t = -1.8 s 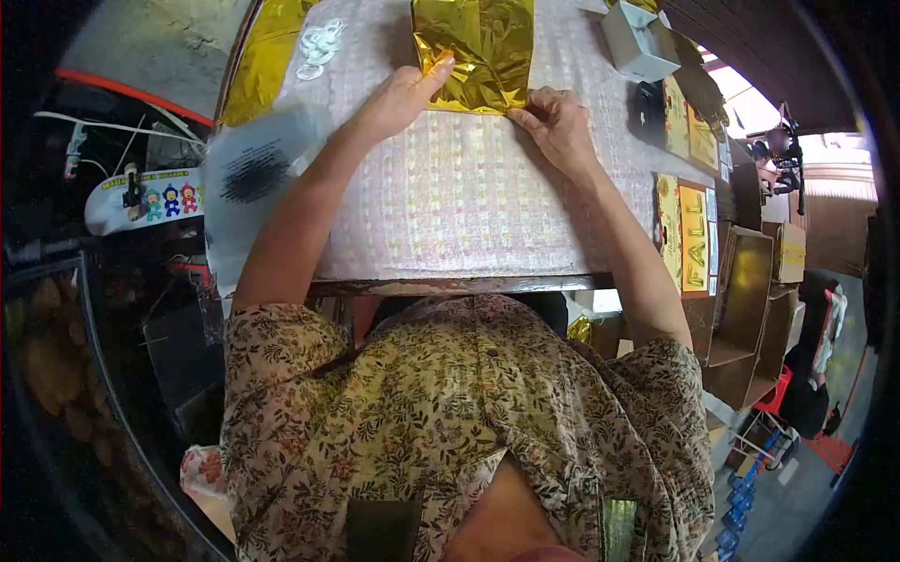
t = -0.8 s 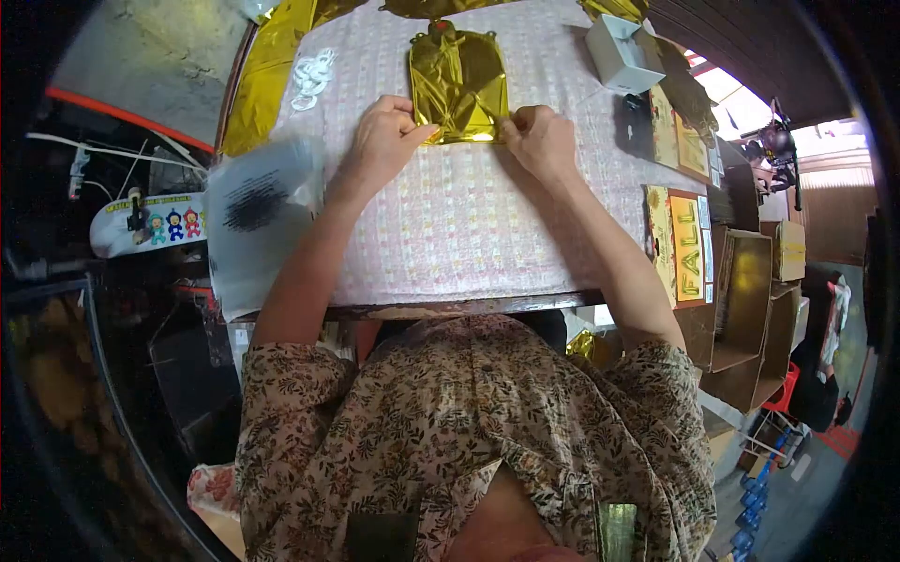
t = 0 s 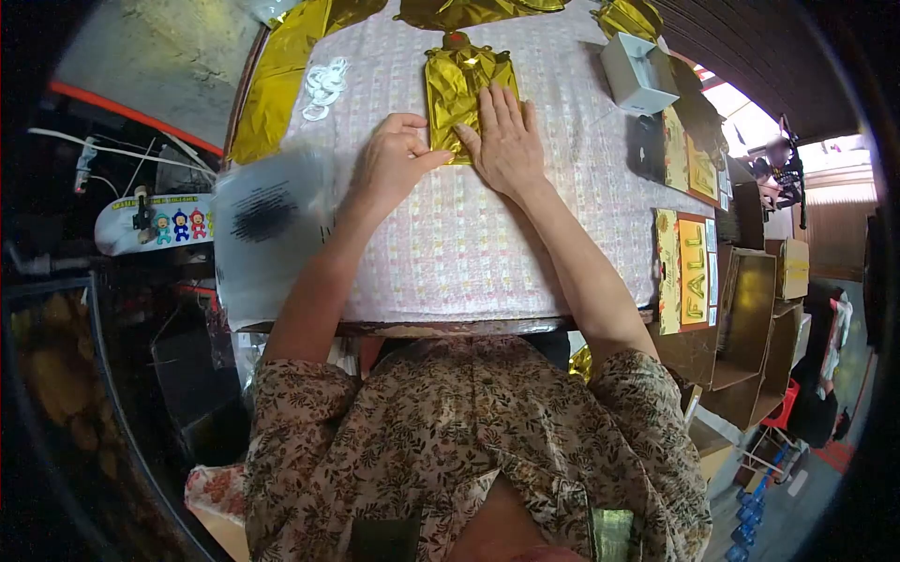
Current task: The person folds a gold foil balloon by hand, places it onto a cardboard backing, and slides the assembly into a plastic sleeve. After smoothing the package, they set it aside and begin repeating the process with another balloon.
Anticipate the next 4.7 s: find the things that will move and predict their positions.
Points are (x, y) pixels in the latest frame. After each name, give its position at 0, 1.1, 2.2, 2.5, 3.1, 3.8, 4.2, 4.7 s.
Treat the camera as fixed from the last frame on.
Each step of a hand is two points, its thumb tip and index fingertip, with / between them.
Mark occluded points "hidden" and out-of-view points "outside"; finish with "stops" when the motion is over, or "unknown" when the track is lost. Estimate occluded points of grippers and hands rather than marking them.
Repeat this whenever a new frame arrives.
gold foil balloon: (464, 101) (475, 106) (490, 211) (495, 220) (496, 224) (496, 219) (496, 216) (496, 224)
left hand: (443, 155)/(426, 158) (466, 160)/(455, 94) (409, 108)/(415, 96) (497, 160)/(512, 144) (510, 183)/(532, 164) (491, 152)/(506, 125) (448, 150)/(455, 139) (513, 194)/(533, 160)
right hand: (460, 126)/(488, 87) (492, 80)/(517, 54) (543, 230)/(527, 212) (540, 245)/(525, 227) (543, 243)/(539, 234) (548, 214)/(536, 198) stops

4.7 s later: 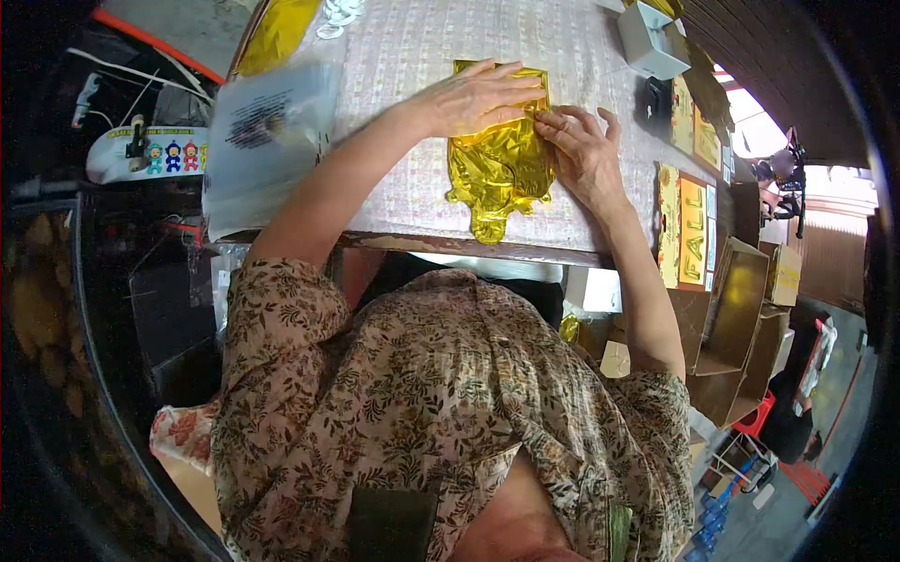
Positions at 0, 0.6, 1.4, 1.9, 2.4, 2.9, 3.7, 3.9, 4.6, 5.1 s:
left hand: (519, 121)/(542, 93) (443, 115)/(449, 102) (450, 136)/(463, 118) (458, 134)/(461, 117) (453, 139)/(452, 116) (457, 173)/(443, 168) (457, 165)/(454, 151) (457, 165)/(453, 154) (455, 159)/(455, 153) (460, 152)/(455, 138)

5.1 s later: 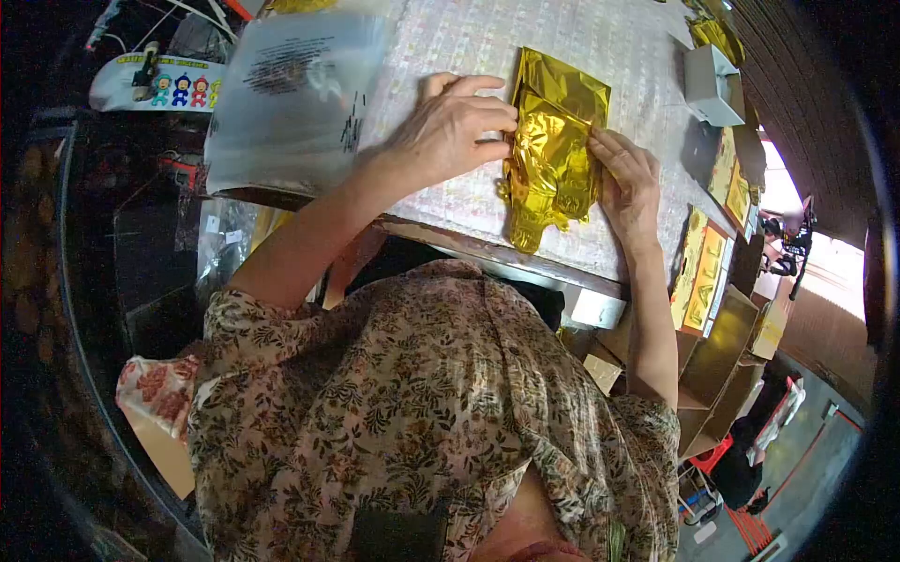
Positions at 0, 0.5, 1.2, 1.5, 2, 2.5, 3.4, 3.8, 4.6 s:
left hand: (509, 150)/(506, 133) (502, 144)/(521, 72) (506, 148)/(539, 56) (496, 150)/(555, 79) (487, 159)/(537, 80) (493, 161)/(535, 80) (497, 103)/(511, 86) (502, 112)/(514, 81) (508, 132)/(514, 106)
right hand: (602, 164)/(592, 141) (605, 166)/(592, 140) (601, 161)/(593, 141) (602, 160)/(593, 140) (601, 160)/(592, 141) (604, 159)/(594, 124) (589, 167)/(570, 122) stops

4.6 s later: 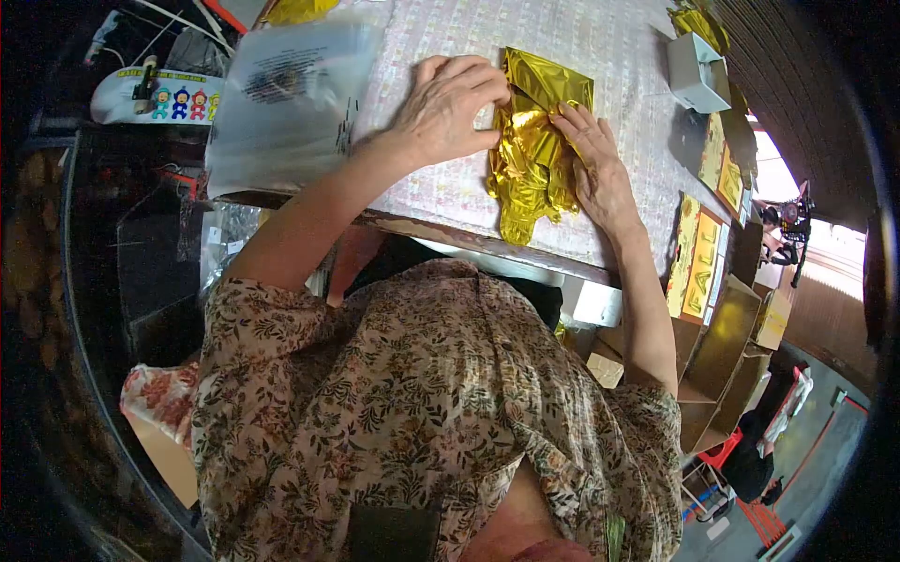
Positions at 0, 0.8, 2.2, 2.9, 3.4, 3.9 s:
left hand: (494, 128)/(499, 103) (496, 161)/(496, 132) (492, 171)/(523, 108) (537, 85)/(554, 60) (531, 87)/(555, 60) (536, 96)/(557, 61)
right hand: (579, 159)/(557, 117) (584, 160)/(555, 117) (520, 150)/(535, 99) (515, 154)/(526, 104) (508, 219)/(487, 175) (592, 164)/(576, 142)

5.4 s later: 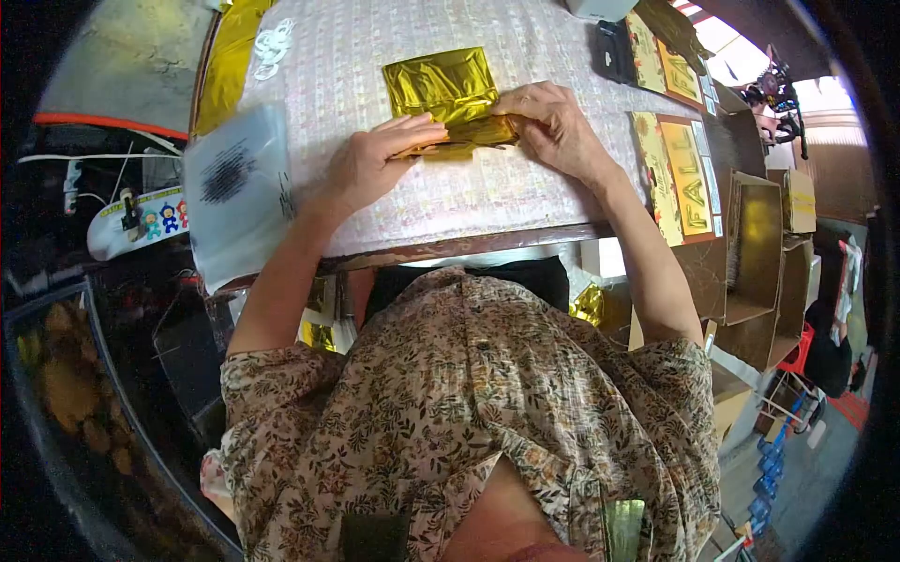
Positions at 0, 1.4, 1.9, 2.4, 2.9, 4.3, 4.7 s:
gold foil balloon: (447, 104) (442, 94) (445, 91) (439, 96) (442, 93) (433, 117) (435, 114)
left hand: (406, 159)/(442, 132) (407, 128)/(399, 124) (418, 126)/(398, 132) (413, 130)/(397, 132) (430, 123)/(422, 79) (419, 172)/(337, 89) (453, 190)/(455, 157)
right hand: (523, 124)/(499, 110) (497, 112)/(503, 112) (483, 108)/(498, 63) (436, 152)/(458, 86) (436, 150)/(461, 85) (476, 150)/(481, 128) (480, 150)/(483, 134)

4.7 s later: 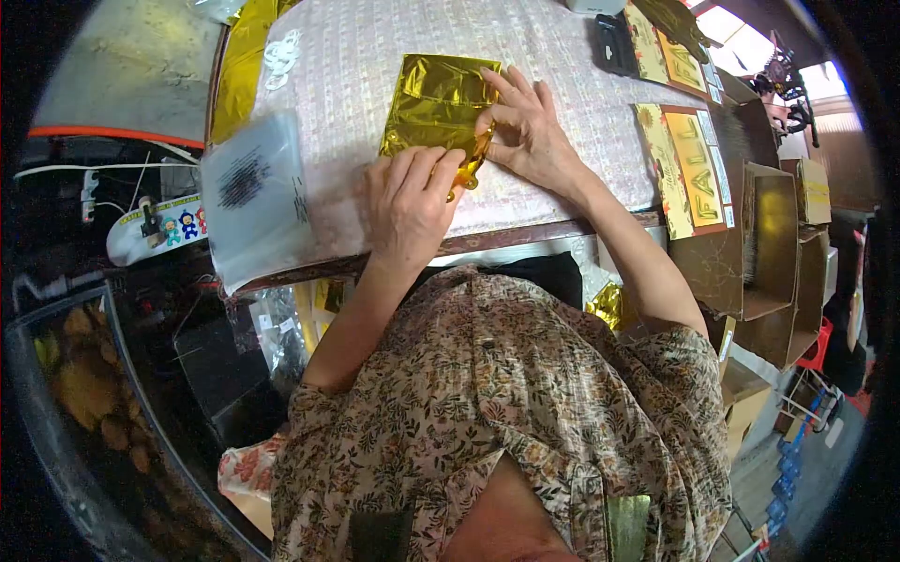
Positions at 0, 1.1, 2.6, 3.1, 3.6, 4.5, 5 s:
gold foil balloon: (439, 115) (435, 118) (434, 115) (440, 101) (438, 140) (445, 124) (454, 131)
left hand: (459, 188)/(459, 156) (455, 180)/(457, 163) (381, 175)/(368, 156) (431, 156)/(430, 140) (438, 118)/(441, 115) (443, 157)/(451, 109) (444, 160)/(458, 119)
right hand: (486, 148)/(487, 132) (494, 160)/(484, 143) (479, 158)/(462, 140) (477, 154)/(470, 136) (478, 150)/(484, 140) (480, 150)/(485, 146) (496, 162)/(505, 160)

